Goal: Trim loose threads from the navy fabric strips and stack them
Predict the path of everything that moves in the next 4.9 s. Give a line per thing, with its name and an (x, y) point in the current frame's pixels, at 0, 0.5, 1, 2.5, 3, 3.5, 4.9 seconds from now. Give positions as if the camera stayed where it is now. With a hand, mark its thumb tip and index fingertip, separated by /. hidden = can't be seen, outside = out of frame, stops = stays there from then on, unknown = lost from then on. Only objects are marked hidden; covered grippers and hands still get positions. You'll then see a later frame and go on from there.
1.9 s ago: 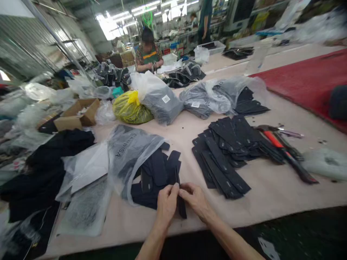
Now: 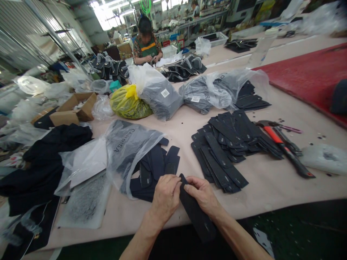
navy fabric strip: (196, 211) (195, 213) (193, 184) (208, 168) stops
navy fabric strip: (170, 166) (170, 166) (170, 166) (169, 186) (178, 202) (192, 209) (197, 189)
left hand: (178, 183)/(183, 181) (160, 173)/(163, 175) (178, 193)/(180, 199) (172, 190)/(170, 197) (170, 188)/(169, 177) (176, 192)/(177, 181) (144, 193)/(146, 190)
right hand: (184, 186)/(182, 188) (184, 186)/(184, 188) (196, 168)/(198, 168) (176, 188)/(176, 187) (179, 187)/(177, 182) (185, 194)/(177, 184) (195, 175)/(192, 166)

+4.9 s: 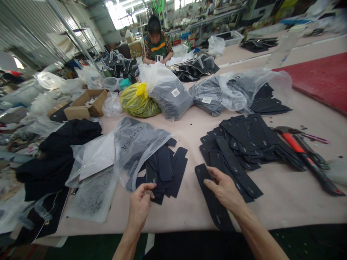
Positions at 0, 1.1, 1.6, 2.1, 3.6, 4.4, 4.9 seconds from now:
navy fabric strip: (214, 197) (214, 187) stops
navy fabric strip: (178, 176) (174, 164) (183, 170) (190, 183) (211, 161) (211, 161) hidden
navy fabric strip: hidden hidden hidden (167, 162) (164, 163) (182, 175) (214, 156)
left hand: (151, 192)/(152, 189) (163, 177)/(166, 179) (175, 175)/(173, 174) (172, 172)/(173, 176) (167, 173)/(161, 172) (179, 190)/(177, 195) (171, 177)/(167, 172)
right hand: (205, 180)/(202, 170) (179, 174)/(178, 179) (191, 191)/(190, 191) (199, 203)/(197, 204) (183, 183)/(184, 183) (181, 182)/(179, 183) (192, 175)/(191, 177)

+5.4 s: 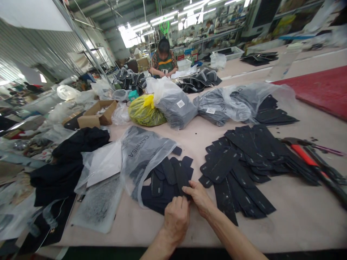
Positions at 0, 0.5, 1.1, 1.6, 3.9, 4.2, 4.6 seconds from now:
navy fabric strip: (181, 178) (180, 182) (183, 185) (184, 185) (222, 167) stops
navy fabric strip: hidden hidden hidden hidden (183, 180) (188, 181) (182, 188)
left hand: (185, 200)/(186, 203) (193, 205)/(191, 200) (192, 201)/(194, 198) (190, 201)/(194, 205) unknown
right hand: (182, 187)/(182, 188) (194, 195)/(195, 203) (197, 193)/(197, 204) (197, 195)/(198, 207) (189, 202)/(188, 200) (191, 202)/(193, 205) (189, 214)/(188, 215)

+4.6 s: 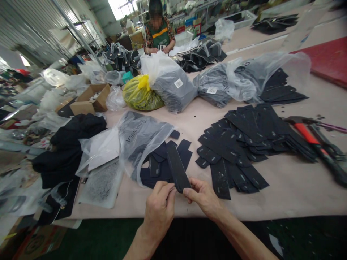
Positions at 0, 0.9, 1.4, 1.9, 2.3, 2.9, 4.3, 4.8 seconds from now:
navy fabric strip: (177, 168) (174, 169) (183, 190) (203, 213) (203, 213) (196, 199) hidden hidden
pile of navy fabric strips: (249, 138) (249, 138) (249, 138) (249, 138) (249, 138) (249, 138) (250, 137) (275, 121)
left hand: (173, 192)/(177, 188) (158, 177)/(160, 177) (160, 169)/(162, 175) (178, 179)/(179, 180) (181, 187)/(187, 182) (180, 180)/(184, 183) unknown
right hand: (184, 192)/(183, 193) (187, 190)/(190, 196) (199, 209)/(203, 217) (186, 190)/(185, 187) (188, 189)/(188, 190) (191, 190)/(193, 193) (233, 180)/(240, 166) (243, 153)/(257, 139)

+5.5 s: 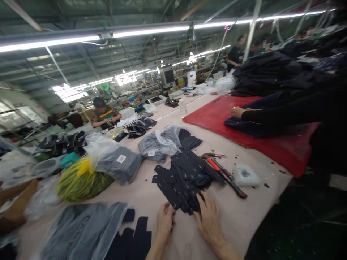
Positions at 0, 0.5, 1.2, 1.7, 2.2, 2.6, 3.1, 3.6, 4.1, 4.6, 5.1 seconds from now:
navy fabric strip: hidden hidden outside outside outside (164, 225) (164, 208) stops
left hand: (172, 206)/(170, 204) outside/(169, 253) outside outside outside outside outside outside outside outside outside
right hand: (199, 212)/(196, 196) (169, 188)/(168, 181) outside outside outside (161, 223)/(162, 217) outside/(138, 238) outside/(158, 256) outside outside outside

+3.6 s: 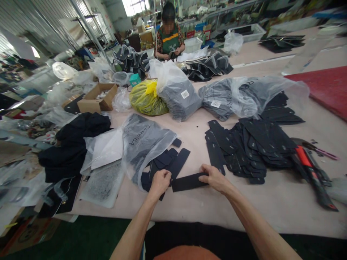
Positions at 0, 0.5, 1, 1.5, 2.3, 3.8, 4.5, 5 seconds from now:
navy fabric strip: (189, 182) (202, 193) (207, 200) (206, 202) (216, 157) (220, 160) hidden hidden
navy fabric strip: hidden hidden hidden hidden hidden (181, 171) (219, 148) (219, 148)
left hand: (171, 173)/(172, 177) (187, 177)/(183, 181) (192, 180)/(194, 177) (191, 180)/(195, 182) (156, 182)/(158, 179) (178, 168)/(174, 178) (152, 179)/(151, 174) (162, 184)/(164, 182)
right hand: (201, 178)/(202, 176) (207, 196)/(206, 196) (197, 184)/(197, 186) (198, 187)/(201, 192) (217, 155)/(216, 146) (195, 187)/(193, 186) (176, 184)/(176, 177) (168, 174)/(167, 175)

